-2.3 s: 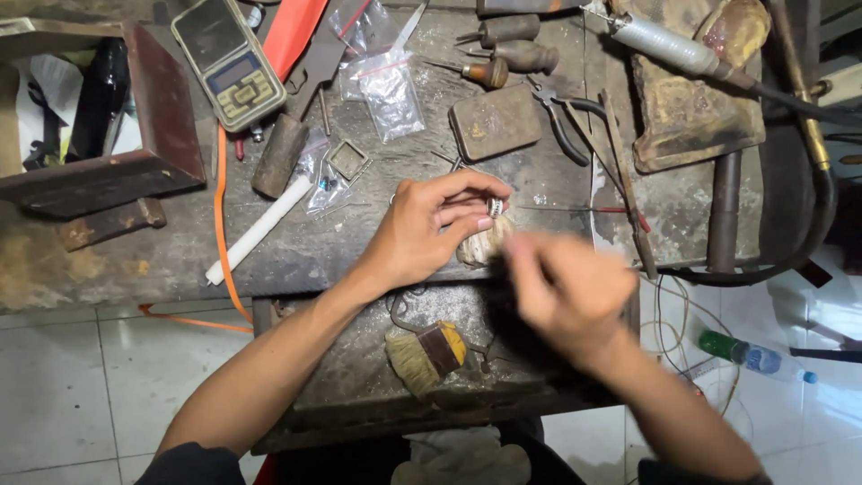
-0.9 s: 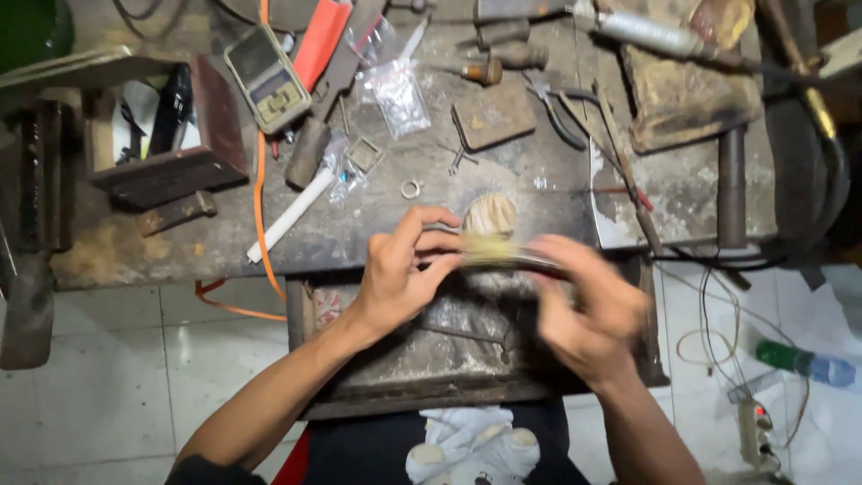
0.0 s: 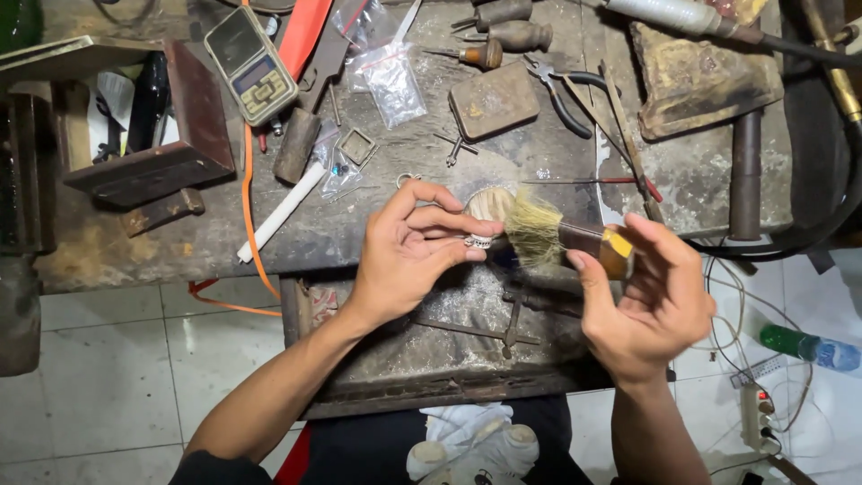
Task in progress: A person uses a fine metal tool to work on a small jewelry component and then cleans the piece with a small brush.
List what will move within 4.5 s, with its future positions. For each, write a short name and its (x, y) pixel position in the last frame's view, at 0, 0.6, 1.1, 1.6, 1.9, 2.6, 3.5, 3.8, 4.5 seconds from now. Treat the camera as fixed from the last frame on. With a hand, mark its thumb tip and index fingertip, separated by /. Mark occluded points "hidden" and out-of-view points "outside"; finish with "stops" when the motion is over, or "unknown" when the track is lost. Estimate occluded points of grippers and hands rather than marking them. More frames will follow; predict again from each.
small brush with yellow and brown handle: (568, 237) (528, 247) (512, 248) (556, 248) (566, 246) (549, 271) (474, 330) stops
wide patterned silver ring: (478, 242) (468, 242) (473, 249) (478, 256) (476, 255) (476, 255) (466, 210) (483, 160) (471, 151)
fine metal tool with thin red handle: (586, 182) (586, 182) (586, 182) (586, 182) (586, 182) (586, 182) (586, 182) (589, 183) (568, 167)
left hand: (474, 244)/(455, 216) (471, 247)/(456, 221) (458, 237)/(456, 208) (469, 252)/(457, 216) (472, 252)/(454, 217) (480, 263)/(464, 219) (460, 211)/(460, 179) (489, 172)/(486, 142) (471, 156)/(476, 136)
right hand: (571, 249)/(637, 222) (575, 258)/(568, 241) (561, 252)/(552, 249) (576, 250)/(606, 238) (578, 252)/(617, 234) (575, 285)/(584, 269) (488, 321)/(496, 298) (561, 209)/(567, 201) (584, 166)/(563, 155)

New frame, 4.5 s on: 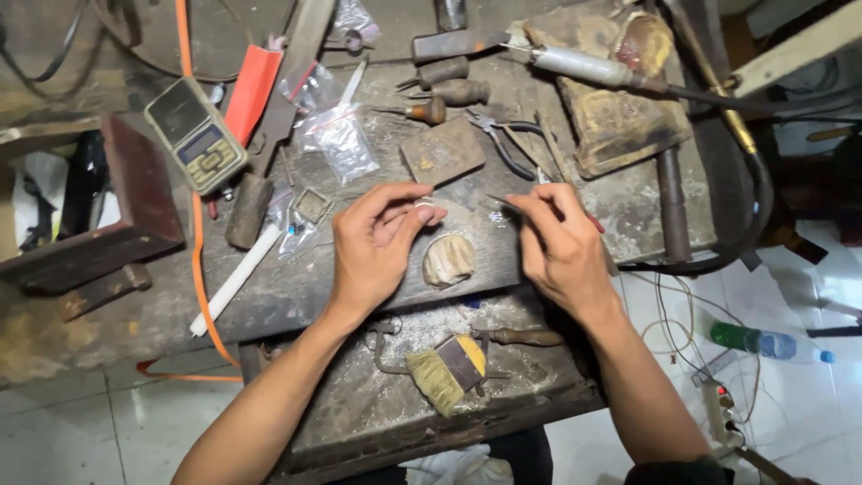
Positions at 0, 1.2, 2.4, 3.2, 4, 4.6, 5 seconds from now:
wide patterned silver ring: (424, 203) (422, 202) (431, 209) (472, 235) stops
fine metal tool with thin red handle: (517, 207) (506, 151) (529, 231) (530, 242) (506, 266) stops
left hand: (425, 209)/(428, 189) (433, 215)/(421, 191) (440, 223)/(430, 200) (480, 245)/(475, 232) (466, 245)/(486, 235) (469, 253)/(480, 245) (478, 255)/(484, 238)
right hand: (531, 208)/(511, 200) (483, 179)/(460, 162) (536, 237)/(516, 226) (524, 243)/(507, 230) (500, 260)/(486, 249) stops

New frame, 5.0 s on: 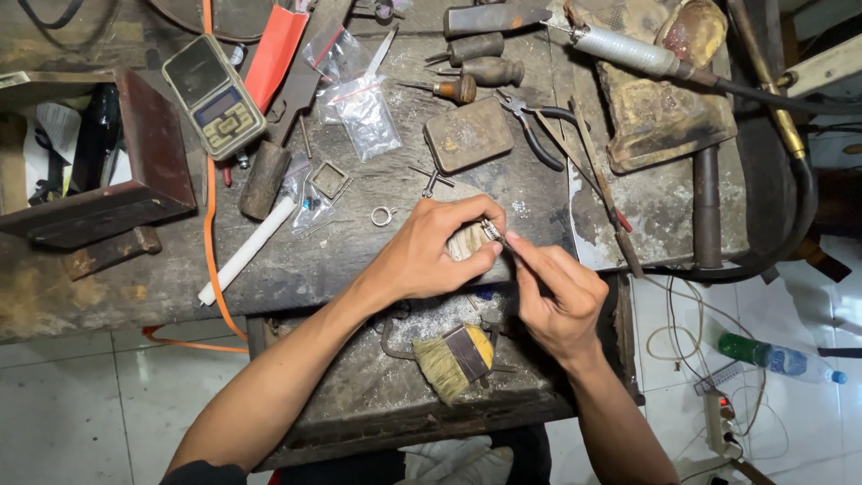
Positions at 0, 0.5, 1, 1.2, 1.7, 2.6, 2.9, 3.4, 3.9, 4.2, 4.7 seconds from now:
fine metal tool with thin red handle: (527, 264) (526, 267) (525, 267) (526, 269) (525, 270) (534, 273) (528, 277) stops

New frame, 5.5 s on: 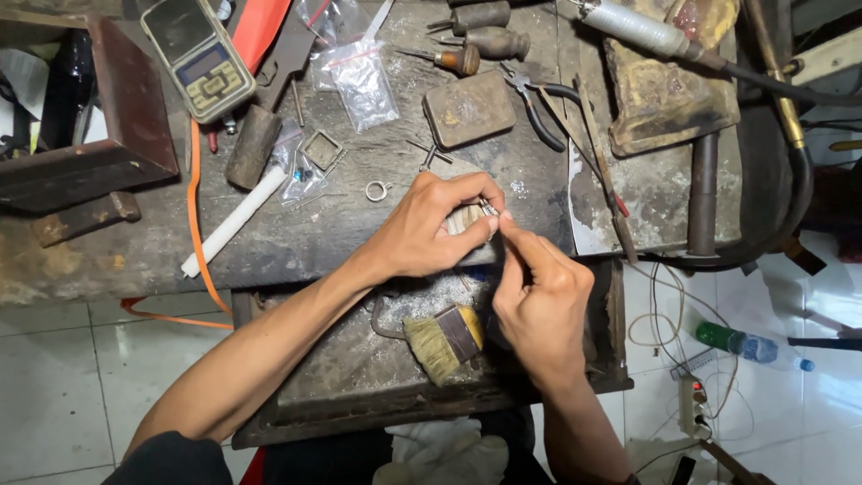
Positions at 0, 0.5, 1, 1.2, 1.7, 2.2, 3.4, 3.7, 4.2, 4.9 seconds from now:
fine metal tool with thin red handle: (521, 260) (547, 209) (557, 181) (561, 169) (550, 217) (550, 219) (535, 249) (529, 249) stops
right hand: (514, 239)/(497, 226) (551, 197)/(530, 176) (508, 129)/(478, 113) (551, 151)/(532, 130) (546, 207)/(530, 194) (543, 209)/(529, 195) (526, 231)/(513, 215) (523, 235)/(507, 215) (523, 233)/(505, 216) (518, 229)/(501, 216)

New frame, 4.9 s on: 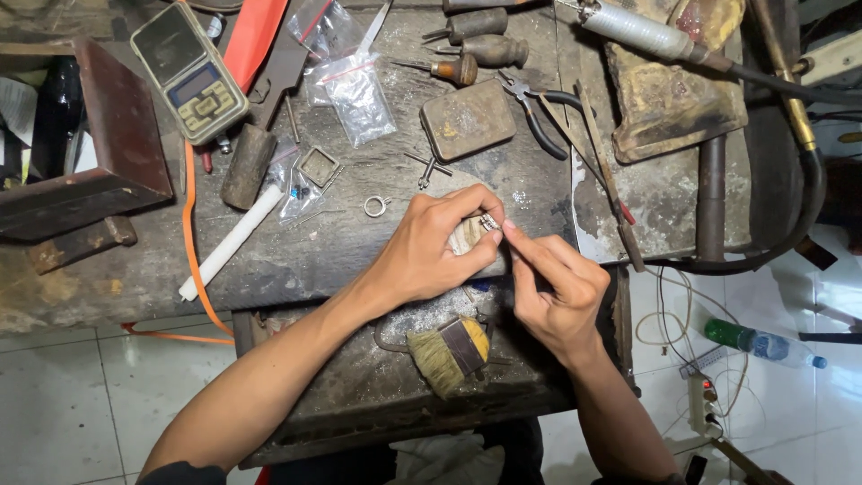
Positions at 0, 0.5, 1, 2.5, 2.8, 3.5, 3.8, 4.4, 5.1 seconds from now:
fine metal tool with thin red handle: (528, 265) (528, 270) (547, 263) (554, 238) (553, 239) (539, 267) (532, 268) stops
right hand: (520, 244)/(503, 232) (523, 252)/(502, 237) (534, 251)/(515, 226) (549, 229)/(533, 217) (548, 230)/(534, 218) (529, 250)/(511, 235) (525, 252)/(506, 234) (525, 252)/(505, 235) (521, 260)/(499, 240)

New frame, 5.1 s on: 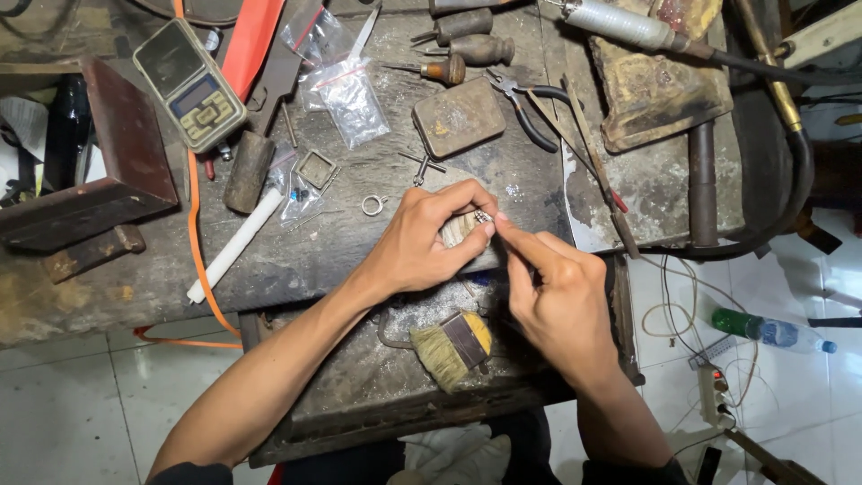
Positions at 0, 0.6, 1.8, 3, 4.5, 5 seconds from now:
fine metal tool with thin red handle: (521, 259) (519, 260) hidden (550, 219) (539, 258) (535, 258)
right hand: (516, 249)/(493, 231) (512, 251)/(489, 232) (494, 139)/(466, 129) (545, 208)/(527, 196) (525, 237)/(508, 223) (523, 237)/(507, 223)

